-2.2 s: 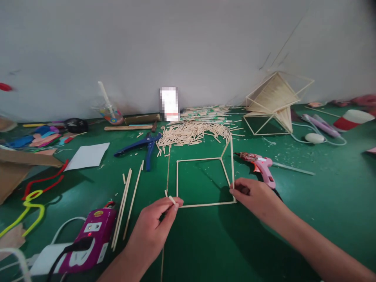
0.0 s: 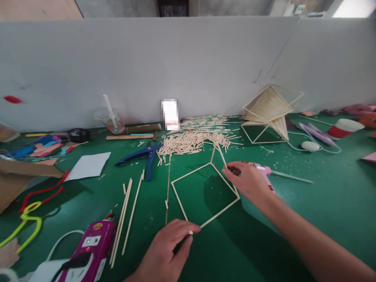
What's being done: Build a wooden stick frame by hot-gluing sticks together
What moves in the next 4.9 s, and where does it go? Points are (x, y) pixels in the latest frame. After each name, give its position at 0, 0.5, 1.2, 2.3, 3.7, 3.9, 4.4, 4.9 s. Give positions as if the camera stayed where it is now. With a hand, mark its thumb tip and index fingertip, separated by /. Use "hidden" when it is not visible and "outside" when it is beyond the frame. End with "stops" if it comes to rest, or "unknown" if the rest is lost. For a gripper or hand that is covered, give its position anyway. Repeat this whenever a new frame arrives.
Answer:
square wooden stick frame: (206, 194) (213, 199) (215, 200) (213, 181) (212, 181) stops
left hand: (191, 236)/(203, 232) (193, 206)/(204, 196) (188, 217)/(202, 217) (192, 163)/(191, 162) (190, 209)/(184, 233) (188, 201)/(181, 224) (189, 197)/(183, 217) (176, 174)/(180, 176)
right hand: (225, 169)/(225, 170) (224, 159)/(224, 153) (235, 245)/(225, 228) (251, 156)/(244, 150) (193, 160)/(191, 157) (193, 159)/(191, 155) (195, 152)/(193, 148) (197, 150)/(195, 145)

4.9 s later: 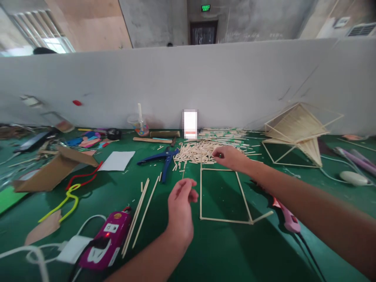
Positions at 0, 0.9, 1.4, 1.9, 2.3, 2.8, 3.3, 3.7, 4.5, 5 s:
long wooden stick: (146, 212) (146, 212) (146, 212) (146, 212) (146, 212) (146, 212) (170, 199) (203, 181) (208, 193) (230, 197)
left hand: (192, 181)/(195, 184) (202, 159)/(200, 157) (203, 160)/(200, 157) (200, 158)/(198, 156) (181, 130)/(182, 127) (170, 152)/(167, 151) unknown
right hand: (214, 160)/(212, 156) (214, 161)/(215, 158) (214, 159)/(215, 158) (214, 158)/(214, 157) (263, 146)/(255, 144) unknown

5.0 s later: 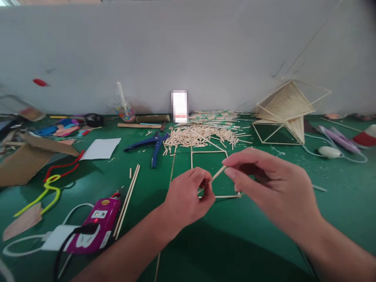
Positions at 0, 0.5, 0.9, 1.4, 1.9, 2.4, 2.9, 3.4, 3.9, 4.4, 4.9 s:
long wooden stick: (216, 175) (225, 183) (228, 187) (232, 188) stops
left hand: (208, 187)/(210, 185) (194, 196)/(200, 198) stops
right hand: (228, 170)/(224, 166) (254, 170)/(250, 168) (263, 183)/(260, 178) (260, 185)/(259, 180) (260, 184)/(259, 181) (258, 185)/(257, 185) (256, 185)/(255, 183) (257, 186)/(255, 182) (254, 187)/(252, 184) (258, 187)/(256, 183) (261, 184)/(257, 181)

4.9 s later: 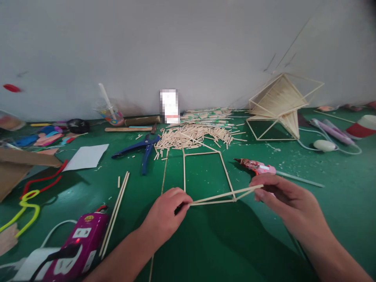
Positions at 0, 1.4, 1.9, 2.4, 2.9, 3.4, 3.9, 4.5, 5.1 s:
long wooden stick: (227, 194) (151, 175) (148, 243) (187, 217) (225, 208) (222, 200) (225, 199) stops
left hand: (187, 204)/(193, 207) (187, 208)/(184, 206) (194, 230)/(206, 227) (176, 218)/(174, 219) (181, 214)/(188, 212) (185, 208)/(190, 211) stops
right hand: (256, 190)/(253, 185) (253, 193)/(250, 189) (236, 255)/(227, 233) (251, 229)/(246, 231) (272, 213)/(267, 209) (264, 200)/(256, 192) (265, 195)/(258, 189) (261, 194)/(259, 189) (262, 192)/(259, 187)

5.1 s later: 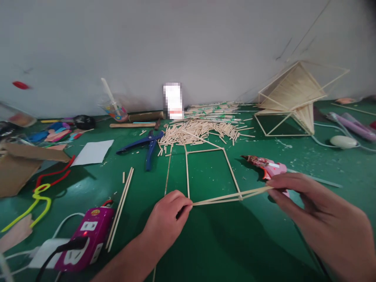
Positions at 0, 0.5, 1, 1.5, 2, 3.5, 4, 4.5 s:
left hand: (188, 205)/(193, 209) (189, 205)/(193, 209) (189, 205)/(193, 210) (189, 205)/(193, 210) (189, 205)/(193, 210) (188, 205)/(193, 209) (188, 205)/(193, 209) (177, 207)/(182, 196)
right hand: (274, 192)/(269, 186) (273, 191)/(269, 183) (272, 191)/(269, 184) (272, 191)/(268, 184) (273, 192)/(268, 185) (284, 194)/(267, 187) (291, 204)/(268, 195) (297, 223)/(268, 213)

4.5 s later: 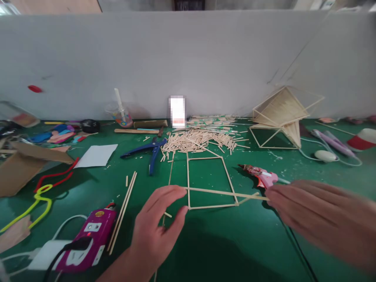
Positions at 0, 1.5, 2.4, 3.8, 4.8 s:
long wooden stick: (227, 193) (215, 220) (199, 194) (214, 232) (214, 231)
blue cutting pliers: (151, 149) (151, 149) (152, 150) (198, 225) (200, 229)
left hand: (183, 206)/(189, 195) (207, 184)/(207, 187) (151, 159)/(147, 151) (166, 218)/(184, 194) (172, 218)/(188, 199)
right hand: (284, 218)/(261, 211) (208, 181)/(203, 220) (198, 191)/(202, 224) (213, 234)/(215, 244) (218, 235)/(225, 243)

